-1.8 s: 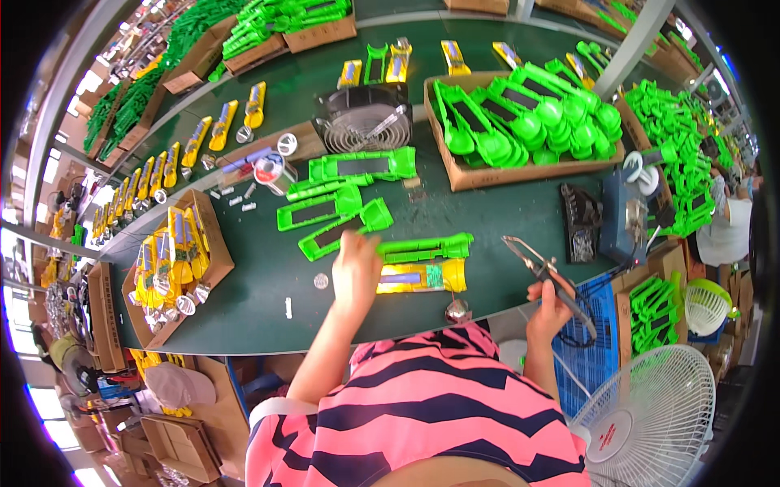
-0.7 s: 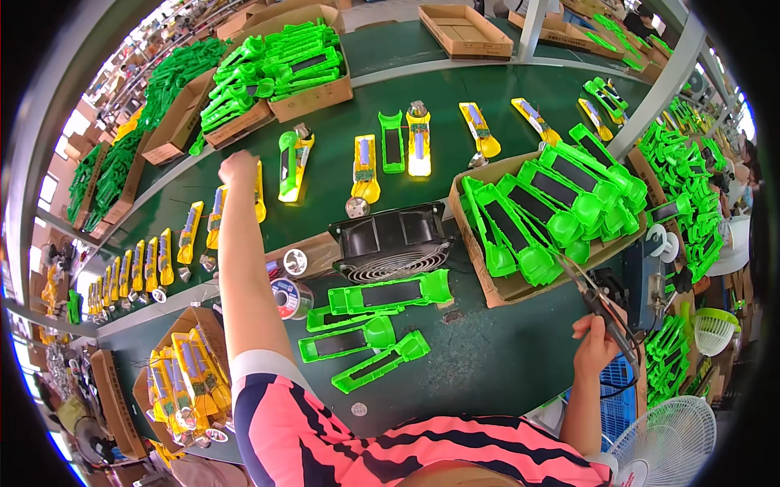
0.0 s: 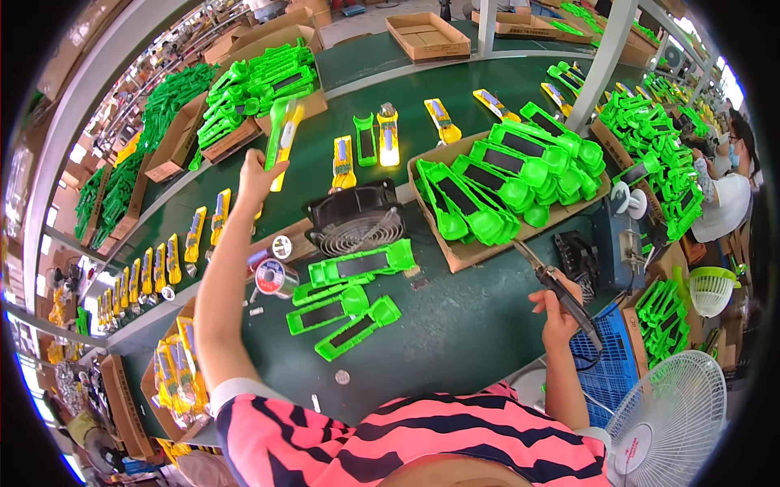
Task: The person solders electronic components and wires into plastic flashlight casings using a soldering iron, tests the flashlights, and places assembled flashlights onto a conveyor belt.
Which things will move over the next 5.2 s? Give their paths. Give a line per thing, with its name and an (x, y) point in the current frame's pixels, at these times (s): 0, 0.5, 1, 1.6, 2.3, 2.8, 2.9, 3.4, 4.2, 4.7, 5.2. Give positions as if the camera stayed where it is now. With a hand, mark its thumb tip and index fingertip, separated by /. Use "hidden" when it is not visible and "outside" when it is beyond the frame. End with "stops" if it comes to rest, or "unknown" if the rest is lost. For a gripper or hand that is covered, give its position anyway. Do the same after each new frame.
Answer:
soldering iron: (561, 292) (536, 324) (504, 334) (501, 333) (500, 337) (500, 336) (501, 332) (507, 327) (503, 342) (503, 346) (543, 329)
green flashlight casing half: (275, 131) (446, 353) (442, 329) (440, 330) (442, 332) (442, 333) (443, 332) (443, 327) (446, 340) (446, 344) (440, 336)
yellow flashlight half with circuit board: (288, 141) (445, 367) (439, 369) (444, 368) (455, 367) (455, 369) (455, 369) (444, 368) (447, 368) (446, 369) (454, 363)
left hand: (291, 172)/(267, 164) (415, 376)/(412, 353) (404, 353)/(404, 350) (412, 339)/(405, 343) (452, 355)/(448, 353) (436, 354)/(434, 342) (417, 355)/(414, 321) (405, 386)/(409, 313) (405, 381)/(418, 325) (403, 385)/(417, 330) (419, 375)/(399, 359)
right hand: (550, 291)/(554, 278) (526, 327)/(530, 311) (485, 348)/(490, 319) (483, 347)/(490, 317) (482, 347)/(489, 317) (482, 349)/(490, 318) (483, 346)/(491, 315) (484, 340)/(494, 308) (487, 352)/(493, 326) (489, 356)/(496, 329) (518, 337)/(534, 312)

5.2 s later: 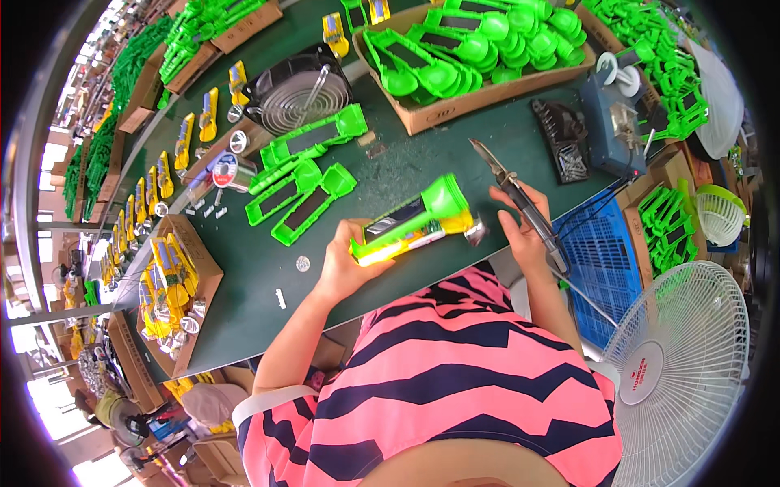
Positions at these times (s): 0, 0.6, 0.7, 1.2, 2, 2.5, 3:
soldering iron: (526, 207) (559, 140) (563, 142) (589, 144) (599, 172) (561, 152) (575, 157)
green flashlight casing half: (408, 215) (493, 123) (492, 124) (529, 141) (485, 85) hidden hidden
yellow flashlight half with circuit board: (417, 239) (524, 157) (520, 155) (546, 176) (525, 146) hidden hidden
left hand: (387, 261)/(361, 241) (472, 188)/(439, 164) (476, 190)/(448, 166) (508, 210)/(486, 179) (419, 169)/(370, 106) unknown
right hand: (499, 215)/(514, 185) (541, 152)/(540, 112) (539, 149)/(539, 112) (564, 171)/(571, 127) (565, 184)/(590, 135) (527, 181)/(561, 145) (578, 176)/(581, 159)

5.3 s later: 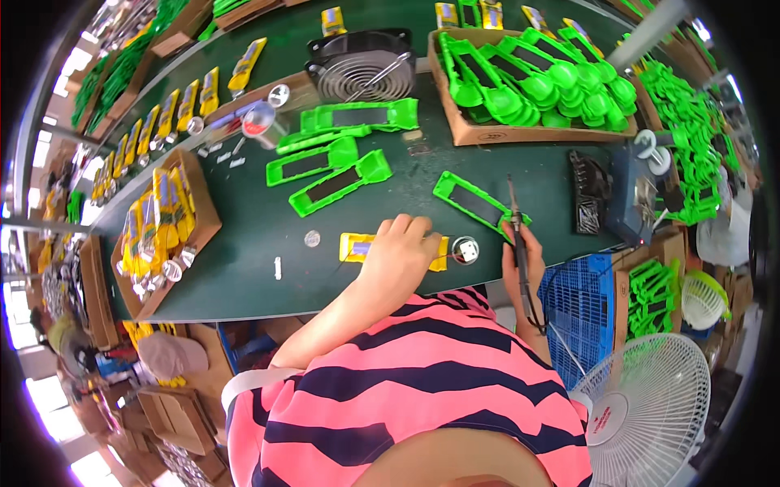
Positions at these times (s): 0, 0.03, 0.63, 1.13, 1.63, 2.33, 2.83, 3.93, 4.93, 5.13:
soldering iron: (519, 243) (518, 246) (489, 256) (494, 247) (475, 243) (477, 247) (476, 249) (507, 255) (494, 253) (518, 249)
green flashlight casing half: (478, 205) (478, 206) (437, 227) (432, 240) (424, 243) (425, 243) (426, 244) (437, 243) (418, 237) (418, 238)
yellow flashlight half with circuit board: (390, 250) (391, 250) (419, 259) stops
left hand: (423, 259)/(438, 249) (423, 257)/(438, 246) (414, 245)/(421, 238) (396, 234)/(396, 233) (397, 238)/(396, 239) (395, 237)/(393, 239) (394, 237)/(395, 239) (392, 236)/(394, 236) (431, 251)/(433, 248) (424, 244)/(428, 245)
right hand: (509, 247)/(519, 227) (508, 248)/(517, 228) (480, 256)/(485, 231) (482, 253)/(490, 237) (469, 244)/(469, 238) (469, 249)/(469, 242) (467, 252)/(468, 244) (482, 270)/(501, 237) (474, 263)/(483, 234) (505, 254)/(511, 239)

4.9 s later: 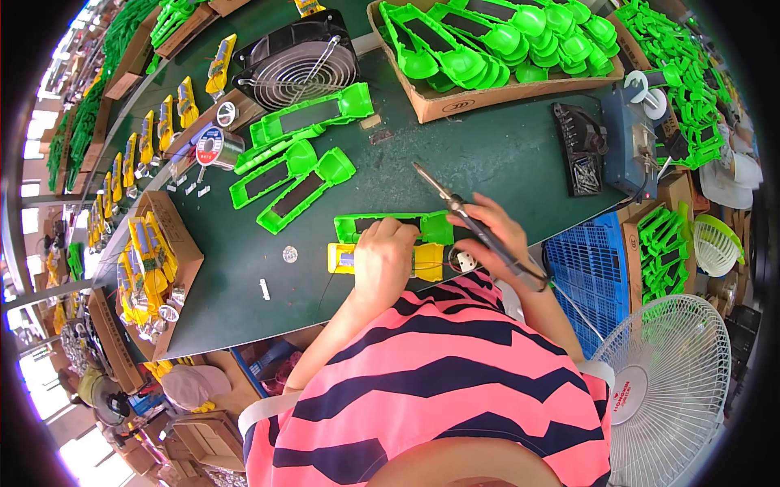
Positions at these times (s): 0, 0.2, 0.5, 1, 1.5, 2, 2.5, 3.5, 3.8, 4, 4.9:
soldering iron: (480, 230) (506, 222) (502, 212) (498, 216) (455, 235) (448, 233) (470, 220) (498, 254) (497, 256) (495, 255) (509, 252)
green flashlight casing half: (396, 225) (398, 225) (396, 223) (395, 225) (398, 221) (395, 219) (390, 196) stops
yellow flashlight half with circuit board: (385, 261) (385, 261) (385, 261) (385, 261) (385, 261) (379, 259) (386, 233) (393, 233) stops
left hand: (411, 238)/(414, 235) (404, 232)/(408, 231) (402, 232)/(404, 231) (403, 230)/(405, 230) (403, 227)/(404, 227) (391, 278)/(398, 253) (409, 251)/(414, 241) (403, 247)/(401, 241) (395, 245)/(393, 243) (395, 245)/(393, 242) (394, 240)/(392, 234)
right hand: (461, 244)/(464, 211) (492, 230)/(496, 212) (485, 220)/(485, 209) (479, 225)/(479, 214) (440, 265)/(453, 218) (434, 273)/(442, 215) (446, 250)/(462, 202) (484, 255)/(489, 241) (480, 255)/(485, 242) (478, 256)/(481, 243) (494, 253)/(500, 236)

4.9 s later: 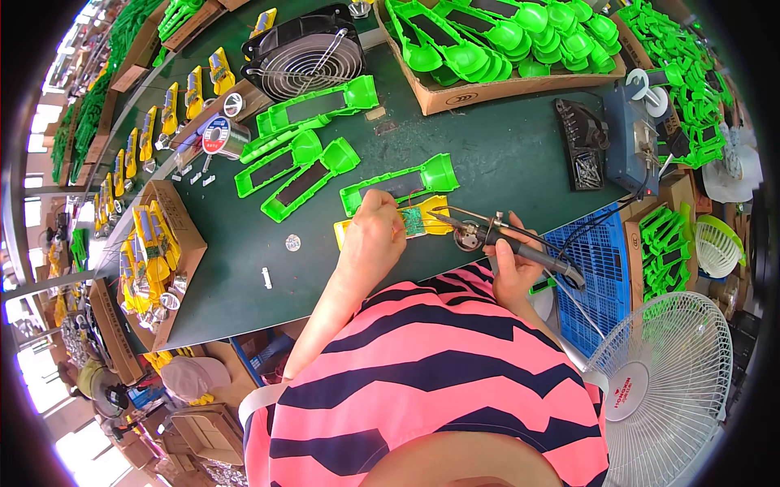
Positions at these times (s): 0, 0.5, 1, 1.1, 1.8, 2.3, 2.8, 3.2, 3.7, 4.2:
soldering iron: (512, 245) (513, 245) (505, 246) (506, 248) (505, 248) (515, 237) (555, 191) (574, 200) (577, 213) (583, 215)
green flashlight casing half: (397, 185) (397, 185) (397, 185) (397, 185) (397, 185) (397, 185) (409, 187) (392, 197) (234, 17) (229, 22)
yellow flashlight half with circuit board: (400, 222) (400, 222) (400, 222) (400, 222) (400, 222) (400, 222) (400, 222) (400, 222) (257, 14) (240, 36)
left hand: (398, 231)/(395, 225) (398, 245)/(391, 244) (384, 248)/(392, 233) (395, 245)/(403, 231) (397, 250)/(410, 235) (399, 246)/(410, 228) (392, 198)/(385, 178) (366, 223)/(356, 207) (243, 64)/(212, 60) (238, 58)/(231, 43)
right hand: (496, 246)/(502, 229) (499, 245)/(506, 227) (490, 246)/(494, 231) (491, 248)/(493, 234) (482, 248)/(488, 234) (496, 236)/(499, 224) (562, 195)/(557, 190) (565, 195)/(563, 190) (570, 202)/(570, 194) (573, 204)/(577, 198)

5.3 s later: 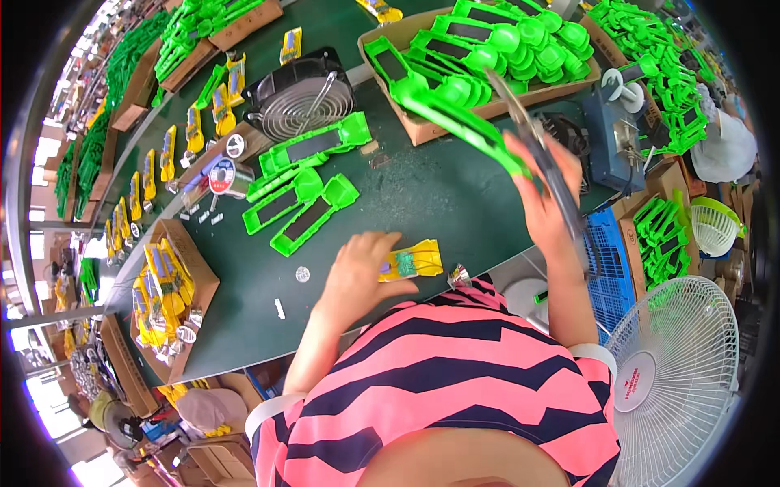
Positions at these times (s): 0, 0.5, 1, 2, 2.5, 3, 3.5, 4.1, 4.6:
soldering iron: (546, 164) (492, 241) (487, 261) (473, 232) (507, 249) (494, 245) (482, 241) (502, 228) (495, 229)
green flashlight casing half: (461, 122) (441, 200) (424, 246) (419, 249) (429, 247) (431, 246) (410, 243) (399, 242) (399, 242)
yellow flashlight half with circuit board: (400, 263) (389, 276) (398, 271) stops
left hand: (407, 277)/(403, 241) (431, 271)/(440, 259) (379, 252)/(381, 248) (382, 252)/(385, 253) (381, 251)/(383, 253) (390, 253)/(397, 245) (419, 264)/(424, 258) (405, 249)/(409, 247) (406, 248)/(410, 247)
right hand: (519, 175)/(528, 142) (484, 237)/(486, 219) (471, 270)/(475, 247) (458, 237)/(456, 233) (483, 259)/(494, 230) unknown

